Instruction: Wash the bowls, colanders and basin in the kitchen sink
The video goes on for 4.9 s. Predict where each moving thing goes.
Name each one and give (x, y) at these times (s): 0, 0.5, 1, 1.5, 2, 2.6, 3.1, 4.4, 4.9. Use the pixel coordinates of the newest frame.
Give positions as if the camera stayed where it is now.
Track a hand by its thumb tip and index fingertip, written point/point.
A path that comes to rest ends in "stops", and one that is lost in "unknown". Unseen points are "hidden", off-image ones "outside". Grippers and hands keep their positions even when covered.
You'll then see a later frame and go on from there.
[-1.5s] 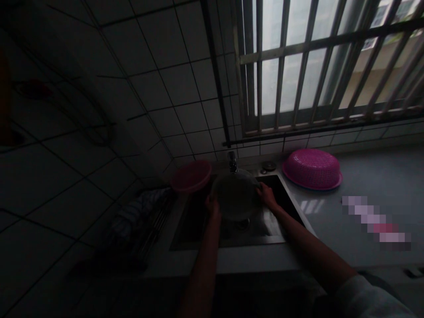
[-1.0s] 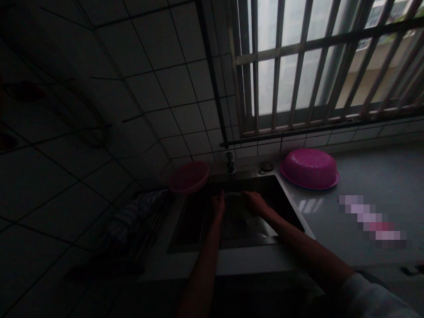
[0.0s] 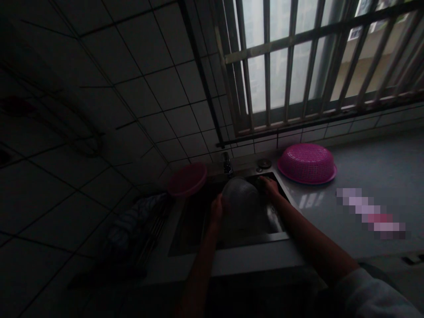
small greenish dishcloth: (261, 183) (226, 193) (226, 198) (236, 189) (237, 185) (228, 205) (229, 199) stops
right hand: (260, 176)/(260, 179) (232, 206)/(223, 204) (233, 207)/(225, 205) (244, 199)/(233, 192) (240, 194)/(233, 191) (229, 211)/(223, 211) (229, 214)/(222, 214) (232, 206)/(225, 202) (230, 208)/(224, 203)

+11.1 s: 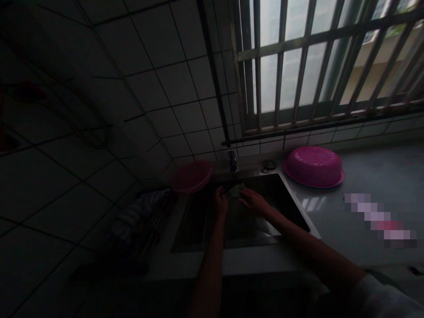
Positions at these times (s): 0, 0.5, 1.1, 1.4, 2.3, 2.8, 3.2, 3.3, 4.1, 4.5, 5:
small greenish dishcloth: (237, 192) (242, 188) (230, 207) (247, 184) (229, 201) (227, 202) (240, 189) (235, 195) (238, 188) (233, 197) (247, 190)
left hand: (223, 193)/(226, 189) (222, 186)/(230, 200) (223, 186)/(232, 198) (224, 187)/(234, 198) (223, 194)/(228, 199) (229, 187)/(232, 198) (228, 191)/(232, 189) (224, 192)/(228, 189) (224, 187)/(230, 201) (227, 194)/(231, 195) (225, 188)/(231, 200)
right hand: (239, 201)/(236, 194) (242, 197)/(239, 190) (231, 216)/(225, 209) (246, 193)/(242, 186) (233, 212)/(228, 201) (232, 213)/(227, 204) (243, 196)/(239, 188) (238, 205)/(234, 194) (243, 197)/(238, 189) (235, 211)/(229, 199) (243, 196)/(238, 189)

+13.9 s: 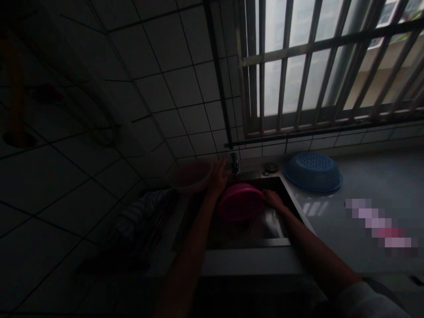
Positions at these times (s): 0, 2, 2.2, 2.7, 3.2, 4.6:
pink plastic colander: (241, 203) (232, 208) (233, 208) (247, 205) (245, 208) hidden
small greenish dishcloth: (264, 194) (251, 195) (251, 194) (265, 189) (262, 191) (244, 163)
right hand: (260, 197)/(260, 196) (248, 198)/(247, 195) (248, 198)/(248, 195) (261, 189)/(263, 187) (257, 193)/(258, 191) (238, 167)/(238, 158)

